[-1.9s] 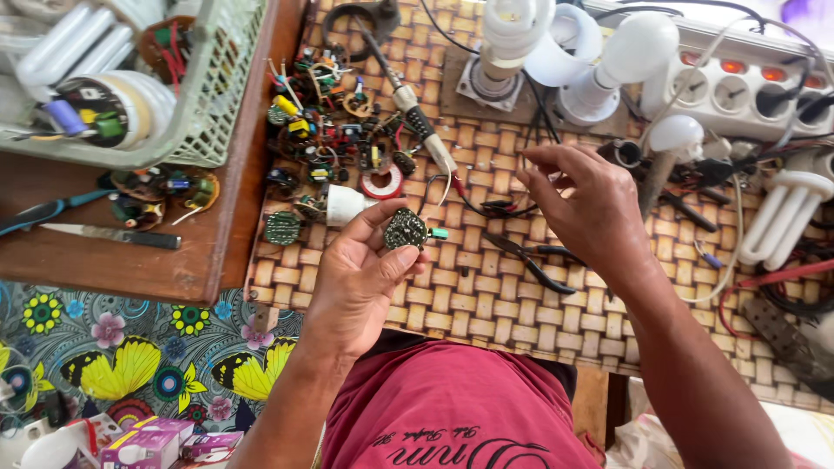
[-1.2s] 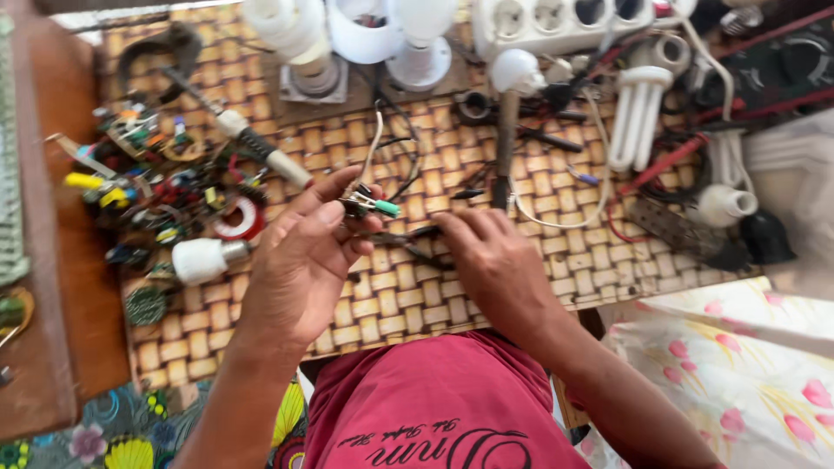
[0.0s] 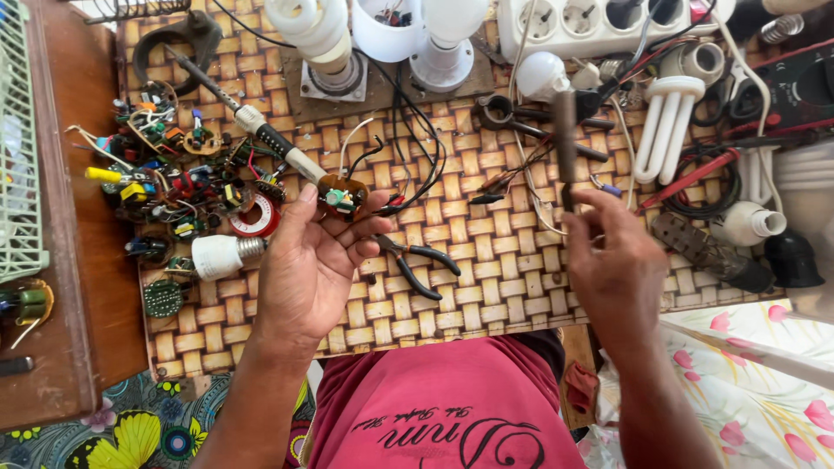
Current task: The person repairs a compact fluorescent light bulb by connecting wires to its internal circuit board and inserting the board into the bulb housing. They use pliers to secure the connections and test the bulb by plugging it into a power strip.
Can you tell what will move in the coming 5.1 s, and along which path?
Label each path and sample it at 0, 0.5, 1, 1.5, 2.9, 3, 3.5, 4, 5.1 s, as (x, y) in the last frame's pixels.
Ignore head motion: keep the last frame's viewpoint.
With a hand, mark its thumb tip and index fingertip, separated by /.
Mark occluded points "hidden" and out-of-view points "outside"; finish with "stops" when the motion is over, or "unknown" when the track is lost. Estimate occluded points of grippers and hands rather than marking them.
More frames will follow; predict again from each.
round circuit board with green capacitor: (341, 197) (332, 174) (361, 135) (412, 131) (434, 158) (431, 157) (431, 160) stops
knife with wooden handle: (566, 163) (570, 110) stops
black alligator clip on thin wire: (486, 199) (486, 199) (486, 199) (487, 192) (482, 126) (475, 134) (466, 151) stops
left hand: (311, 190)/(352, 191) (301, 161)/(344, 166) (335, 116)/(366, 127) (397, 124)/(422, 131) (442, 166)/(444, 157) (434, 162)/(438, 151) (436, 166)/(441, 160) (438, 168)/(443, 163) (441, 175)/(444, 163)
right hand: (568, 217)/(575, 194) (412, 194)/(407, 185) (443, 142)/(439, 133) (481, 206)/(481, 187) (482, 125)/(477, 115) (474, 133)/(469, 123) (480, 133)/(469, 134) (475, 132)/(466, 135) (483, 137)/(465, 138)

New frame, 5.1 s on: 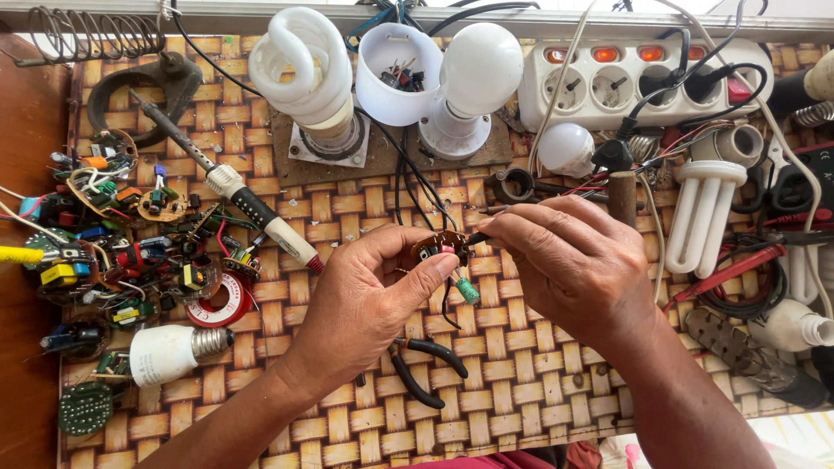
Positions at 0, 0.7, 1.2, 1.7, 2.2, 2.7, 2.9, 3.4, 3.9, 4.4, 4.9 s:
round circuit board with green capacitor: (443, 250) (444, 251) (444, 254) (444, 251) (440, 250) (437, 253) (432, 248) (426, 245) (446, 276) (440, 269) (438, 264)
black alligator clip on thin wire: (477, 238) (479, 241) (480, 242) (479, 240) (481, 237) (474, 239) (479, 234) (473, 235) (490, 266) (484, 262) (483, 253)
bare metal alligator clip on thin wire: hidden hidden hidden hidden hidden hidden (518, 279) (518, 279) (518, 279) (499, 249) (481, 220)
left hand: (452, 264)/(456, 247) (453, 265)/(457, 250) (454, 266)/(459, 254) (452, 264)/(457, 252) (443, 259)/(454, 235) (449, 263)/(460, 238) (443, 258)/(448, 233) (444, 263)/(445, 231) (463, 293)/(470, 261) (455, 284)/(461, 260) (455, 283)/(460, 250)
right hand: (508, 227)/(486, 227) (515, 230)/(489, 231) (517, 231)/(492, 231) (514, 226)/(489, 232) (525, 223)/(493, 225) (508, 226)/(486, 229) (521, 206)/(523, 191) (570, 178)/(561, 149) (525, 235)/(546, 225) (561, 306)/(508, 278) (501, 229)/(510, 207)

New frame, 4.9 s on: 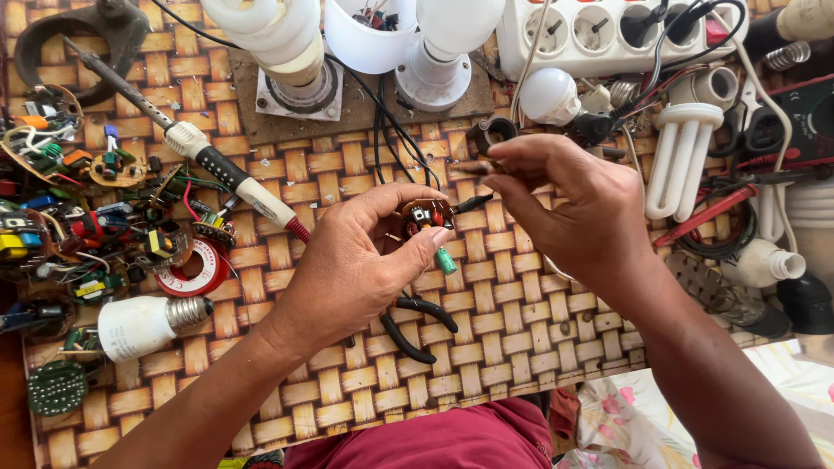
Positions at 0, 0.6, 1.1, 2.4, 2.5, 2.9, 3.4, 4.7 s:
round circuit board with green capacitor: (426, 218) (428, 208) (430, 210) (434, 213) (438, 221) (450, 240) (447, 203) (443, 203)
black alligator clip on thin wire: (472, 203) (475, 214) (478, 217) (477, 218) (477, 220) (486, 235) (490, 217) (484, 218)
bare metal alligator clip on thin wire: (469, 167) (460, 201) (462, 201) (471, 199) (472, 201) (485, 228) (486, 203) (475, 208)
bare metal alligator clip on thin wire: hidden hidden hidden hidden hidden (473, 207) (496, 179) (474, 193)
left hand: (445, 235)/(448, 202) (443, 225)/(444, 193) (442, 226)/(446, 195) (451, 230)/(452, 198) (457, 240)/(453, 200) (466, 262)/(468, 224) (451, 217)/(464, 186) (457, 215)/(461, 197)
right hand: (489, 178)/(498, 153) (480, 195)/(468, 184) (495, 185)/(469, 187) (504, 179)/(481, 159) (508, 159)/(503, 155) (490, 218)/(483, 193) (488, 189)/(488, 170) (478, 187)/(481, 178)

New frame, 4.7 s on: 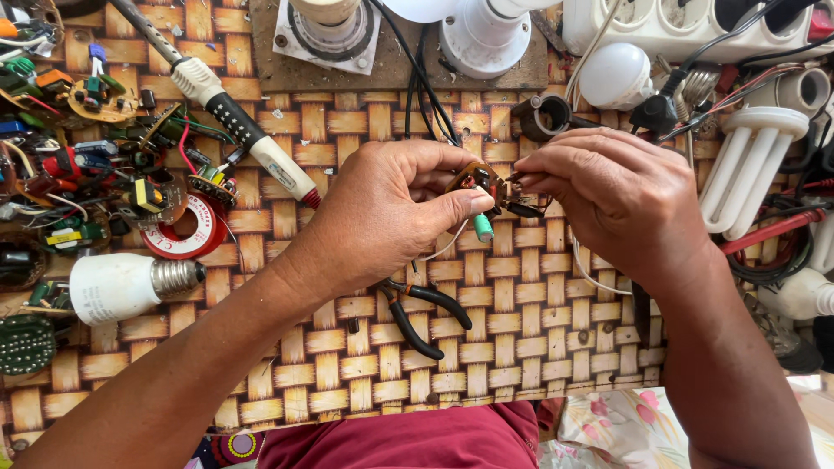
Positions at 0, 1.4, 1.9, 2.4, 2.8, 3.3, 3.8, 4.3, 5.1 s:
round circuit board with green capacitor: (478, 186) (482, 195) (483, 197) (488, 193) (499, 165) (496, 173) (505, 181) (515, 188) hidden
bare metal alligator clip on thin wire: (517, 198) (520, 207) (521, 208) (521, 206) (534, 191) (535, 204) hidden hidden hidden
bare metal alligator clip on thin wire: (516, 180) (525, 189) (520, 187) (521, 182) (541, 167) (543, 176) hidden hidden hidden
black alligator clip on black cable: hidden hidden hidden hidden (378, 255) (378, 255) (378, 255) (372, 243) (431, 198)
left hand: (493, 203)/(499, 182) (488, 212)/(499, 174) (490, 212)/(498, 177) (490, 204)/(495, 163) (429, 160)/(439, 141) (373, 167)/(386, 151) (364, 175)/(364, 170) (376, 265)/(366, 224) (433, 196)/(439, 178)
right hand: (523, 173)/(527, 164) (537, 166)/(526, 146) (546, 168)/(529, 165) (541, 168)/(526, 164) (556, 151)/(551, 145) (572, 153)/(565, 142) (417, 198)/(434, 192) (471, 168)/(479, 166) (476, 171)/(477, 160)

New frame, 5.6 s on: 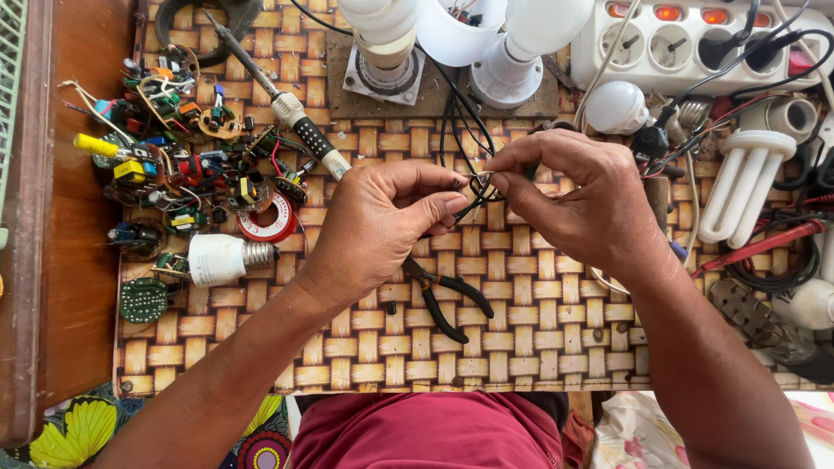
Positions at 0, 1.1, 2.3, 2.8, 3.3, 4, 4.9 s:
round circuit board with green capacitor: hidden (532, 200) hidden (525, 193) (518, 187) (531, 202) (526, 215)
black alligator clip on black cable: (457, 186) (461, 192) (473, 199) (490, 229) (457, 242) stops
left hand: (465, 199)/(468, 185) (468, 200)/(464, 191) (473, 208)/(468, 195) (492, 233)/(496, 221) (411, 202)/(436, 187) (427, 206)/(447, 200) (461, 186)/(487, 180)
right hand: (493, 174)/(489, 169) (479, 190)/(488, 186) (495, 189)/(477, 171) (505, 139)/(502, 151) (523, 135)/(513, 138) (542, 152)/(534, 157) (537, 174)/(530, 182)

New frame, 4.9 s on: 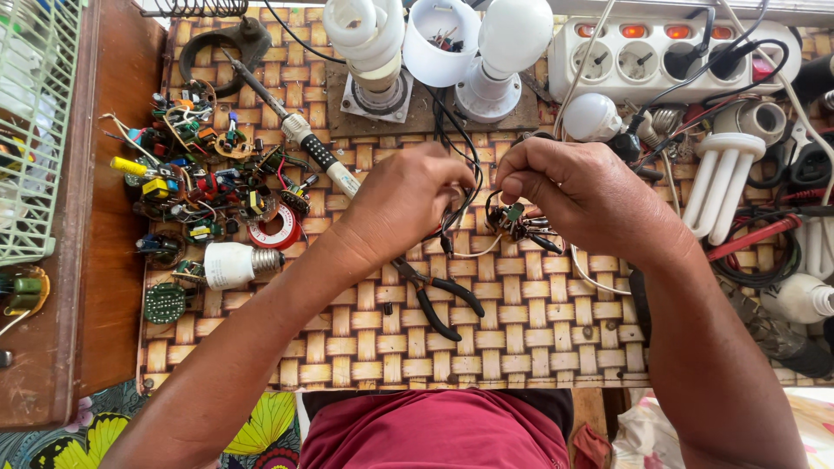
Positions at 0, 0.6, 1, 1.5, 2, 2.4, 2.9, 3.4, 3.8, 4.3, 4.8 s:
black wire with pale tip: hidden (453, 181) (455, 146) (463, 157) (462, 158) (464, 159) (465, 161) (475, 155) stops
left hand: (450, 194)/(473, 188) (412, 176)/(438, 167) (435, 143)/(438, 140) (449, 160)/(458, 154) (450, 157)/(452, 155) (445, 164)/(455, 160) (452, 166)/(456, 164) (457, 159)/(459, 153) (452, 157)/(457, 154) (464, 161)/(458, 167) (469, 166)/(468, 131)
right hand: (512, 178)/(507, 186) (500, 172)/(500, 177) (482, 172)/(473, 146) (472, 157)/(476, 145) (470, 153)/(476, 149) (472, 153)/(475, 154) (474, 155)/(476, 155) (496, 139)/(490, 130) (494, 139)/(500, 145) (504, 138)/(504, 154) (502, 140)/(508, 146)

